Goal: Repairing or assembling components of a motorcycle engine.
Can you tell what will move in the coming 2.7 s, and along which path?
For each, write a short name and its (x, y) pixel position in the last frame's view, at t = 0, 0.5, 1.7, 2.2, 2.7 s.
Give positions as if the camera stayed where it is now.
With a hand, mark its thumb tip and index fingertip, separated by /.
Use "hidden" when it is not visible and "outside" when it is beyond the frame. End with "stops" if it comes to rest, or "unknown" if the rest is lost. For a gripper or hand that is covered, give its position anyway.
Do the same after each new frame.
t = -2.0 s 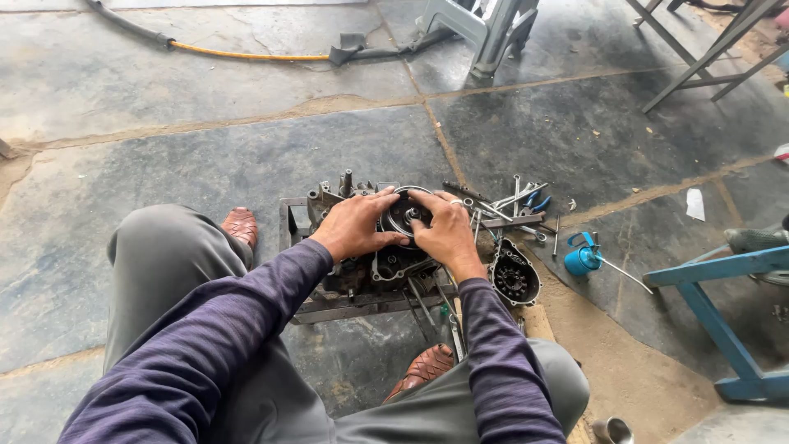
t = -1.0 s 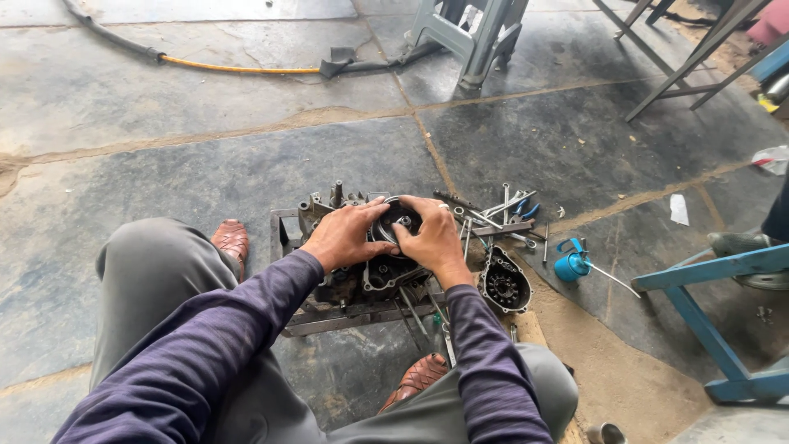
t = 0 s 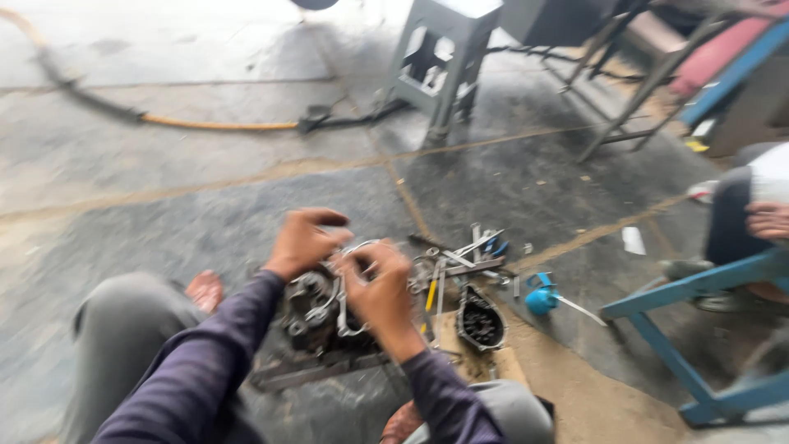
left hand: (346, 230)/(344, 217) (283, 170)/(277, 163) (273, 199)/(260, 201) (214, 158)/(219, 164) (183, 105)/(212, 117)
right hand: (336, 259)/(351, 263) (257, 313)/(266, 298) (226, 382)/(233, 396) unknown

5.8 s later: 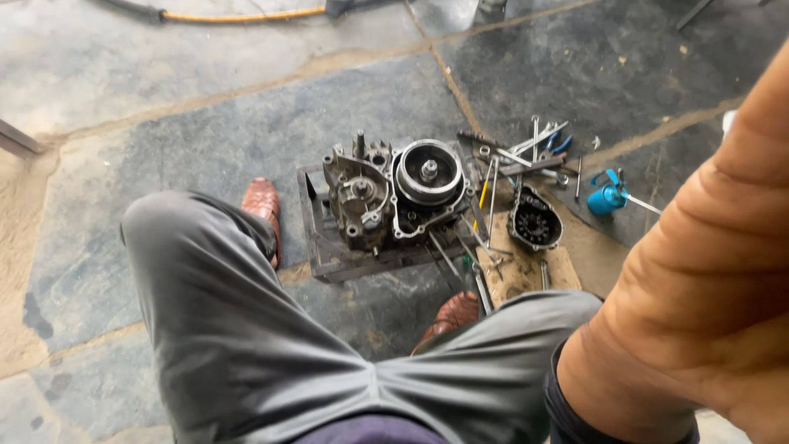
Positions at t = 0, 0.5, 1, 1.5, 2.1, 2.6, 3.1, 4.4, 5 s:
small silver flywheel nut: (429, 170) (429, 170) (429, 170) (430, 144) (432, 141) (432, 141) (435, 143) (434, 148) (435, 151)

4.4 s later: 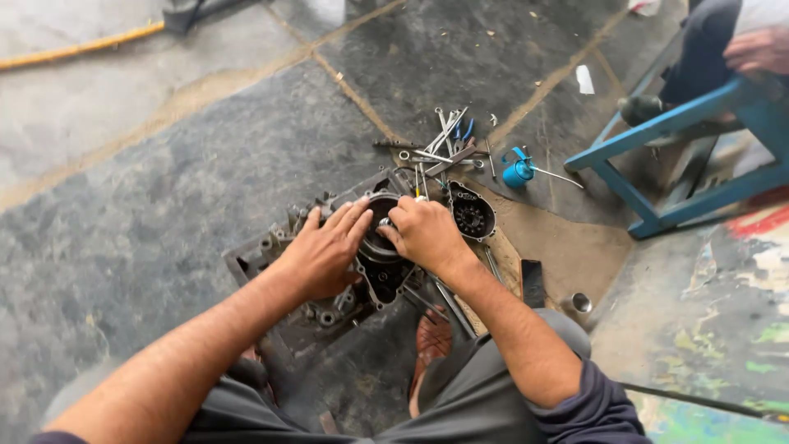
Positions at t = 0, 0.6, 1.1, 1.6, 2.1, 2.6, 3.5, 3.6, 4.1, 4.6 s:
right hand: (382, 235)/(398, 226) (380, 234)/(394, 229) (386, 241)/(396, 229) (382, 227)/(403, 226) (385, 242)/(404, 227) (386, 242)/(398, 230) (390, 241)/(389, 231) (391, 239)/(386, 227) (386, 241)/(389, 227) (399, 246)/(382, 240)

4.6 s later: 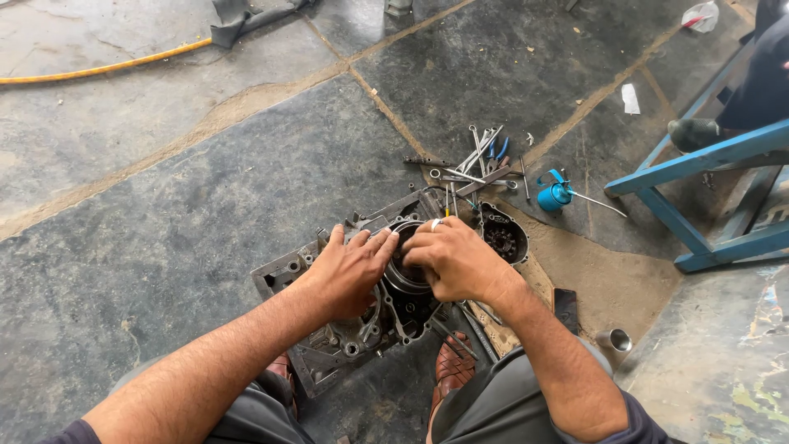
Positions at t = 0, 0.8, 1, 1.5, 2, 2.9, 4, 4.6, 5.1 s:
right hand: (427, 269)/(409, 261) (417, 263)/(425, 251) (410, 262)/(428, 248) (415, 262)/(430, 252) (408, 264)/(427, 248) (416, 267)/(424, 253) (411, 270)/(408, 251) (420, 263)/(421, 257) (427, 267)/(410, 261)

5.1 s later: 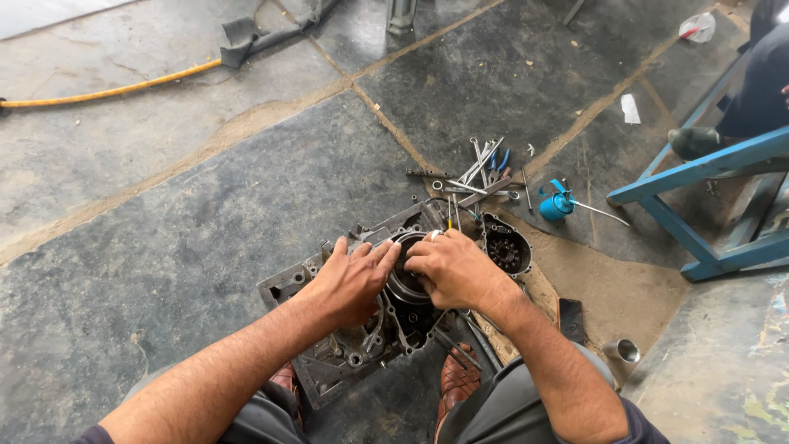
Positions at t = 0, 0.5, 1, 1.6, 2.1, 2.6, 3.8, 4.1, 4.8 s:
right hand: (428, 273)/(412, 267) (407, 265)/(416, 248) (417, 272)/(426, 258) (416, 276)/(423, 255) (419, 268)/(431, 259) (409, 266)/(433, 262) (410, 280)/(409, 260) (415, 281)/(402, 266) (422, 283)/(408, 268)

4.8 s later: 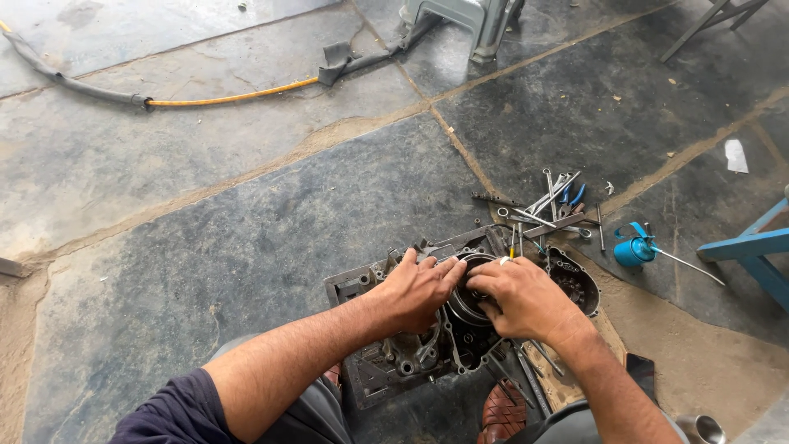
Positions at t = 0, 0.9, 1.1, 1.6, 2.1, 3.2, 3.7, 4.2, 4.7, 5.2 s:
left hand: (428, 318)/(458, 258) (428, 317)/(457, 258) (427, 318)/(458, 257) (425, 316)/(457, 257) (422, 316)/(456, 258) (422, 319)/(455, 258) (422, 319)/(454, 258) (449, 332)/(452, 254) stops
right hand: (484, 301)/(472, 284) (482, 300)/(480, 280) (476, 296)/(498, 284) (479, 290)/(488, 277) (479, 290)/(488, 282) (473, 292)/(492, 291) (472, 292)/(490, 287) (464, 282)/(492, 291) (474, 297)/(475, 286) (487, 301)/(469, 288)

